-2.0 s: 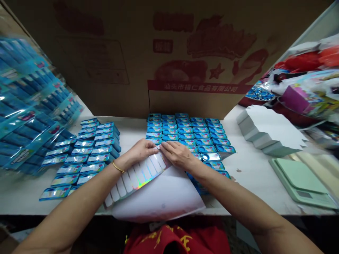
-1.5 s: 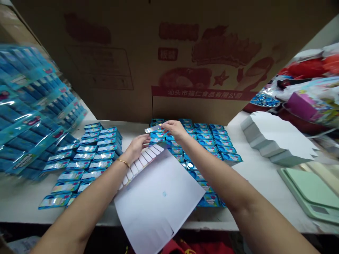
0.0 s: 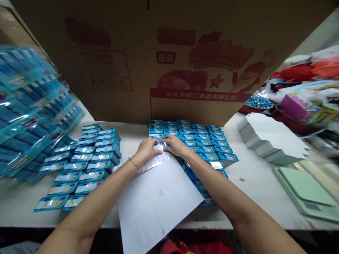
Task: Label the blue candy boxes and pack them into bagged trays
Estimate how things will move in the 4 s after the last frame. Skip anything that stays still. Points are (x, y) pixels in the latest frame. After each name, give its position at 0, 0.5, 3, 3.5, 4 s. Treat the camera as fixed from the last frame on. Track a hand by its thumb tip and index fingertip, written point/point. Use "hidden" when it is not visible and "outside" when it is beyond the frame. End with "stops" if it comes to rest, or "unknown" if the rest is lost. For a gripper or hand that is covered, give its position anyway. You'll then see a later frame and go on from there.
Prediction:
white backing sheet with a row of labels: (157, 196) (156, 195) (157, 181) outside outside
right hand: (164, 149)/(159, 141) (165, 148)/(163, 148) (166, 158)/(167, 155) unknown

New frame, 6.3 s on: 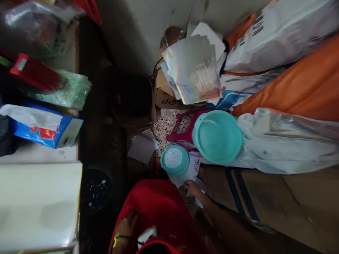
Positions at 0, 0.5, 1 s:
partly used holographic sticker sheet: (142, 148) (143, 155) (144, 165)

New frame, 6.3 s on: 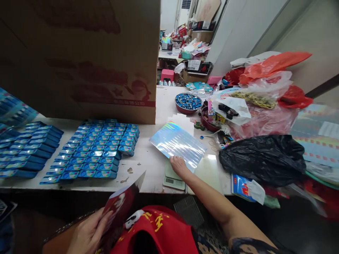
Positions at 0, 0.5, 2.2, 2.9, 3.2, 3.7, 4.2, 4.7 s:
partly used holographic sticker sheet: (123, 200) (147, 177) (118, 170) (112, 171) (76, 174) (36, 166) (46, 164) (115, 151)
left hand: (109, 217)/(113, 208) (136, 168)/(138, 173) (117, 162)/(114, 170) (94, 160)/(94, 163) (50, 158)/(49, 164) (11, 146)/(15, 152) (32, 140)/(40, 145) (89, 133)/(93, 134)
right hand: (171, 162)/(170, 161) (153, 160)/(153, 164) (126, 161)/(123, 158) (115, 150)/(114, 154) (72, 148)/(70, 152) (33, 139)/(32, 141) (46, 143)/(41, 137) (53, 141)/(57, 144)

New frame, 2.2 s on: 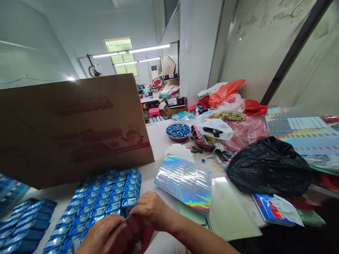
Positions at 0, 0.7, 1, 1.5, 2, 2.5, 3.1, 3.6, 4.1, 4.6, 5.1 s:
partly used holographic sticker sheet: (127, 236) (120, 241) outside outside outside (120, 209) (114, 203) stops
holographic sticker strip: hidden hidden hidden hidden hidden (57, 218) (45, 235) (63, 217) (56, 224) outside outside
left hand: (126, 226)/(123, 239) (100, 231)/(100, 237) (50, 246)/outside (4, 244)/(5, 252) (31, 226)/(38, 230) (91, 195)/(95, 195) (37, 236)/(44, 233) (59, 216)/(63, 211) (49, 224)/(54, 219) outside outside
right hand: (135, 221)/(132, 217) (122, 211)/(122, 216) (76, 223)/(74, 229) (33, 224)/(30, 228) (46, 225)/(41, 219) (56, 220)/(59, 223) (50, 229)/(55, 230) (69, 212)/(70, 214) (62, 218)/(64, 219) outside outside

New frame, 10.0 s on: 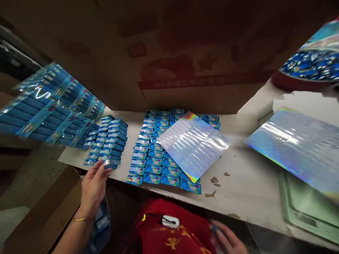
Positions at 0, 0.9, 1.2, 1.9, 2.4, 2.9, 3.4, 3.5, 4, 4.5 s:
holographic sticker strip: (111, 163) (117, 161) (115, 159) (110, 154) (102, 158) (105, 147) (114, 142) (113, 140) (94, 150) (102, 145)
small round blue candy piece: (213, 229) (110, 170) (122, 157) (145, 134) (147, 113) hidden hidden hidden hidden hidden
small round blue candy piece: hidden hidden (114, 172) (98, 170) (92, 169) (94, 157) (116, 152) (117, 153) (147, 111) hidden
left hand: (106, 166)/(103, 161) (114, 165)/(116, 158) (117, 167)/(120, 159) (100, 158)/(104, 154) (94, 158)/(99, 157) (97, 146)/(102, 144) (106, 144)/(109, 142) (104, 144)/(107, 141) (92, 150)/(93, 148) (96, 144)/(98, 142)
right hand: (214, 217)/(207, 207) (112, 168)/(109, 166) (114, 167)/(109, 166) (141, 129)/(142, 129) (147, 118)/(148, 115) (132, 126)/(134, 127) (112, 152)/(118, 153) (116, 150)/(120, 152) (148, 111)/(148, 111) (150, 113)/(151, 113)

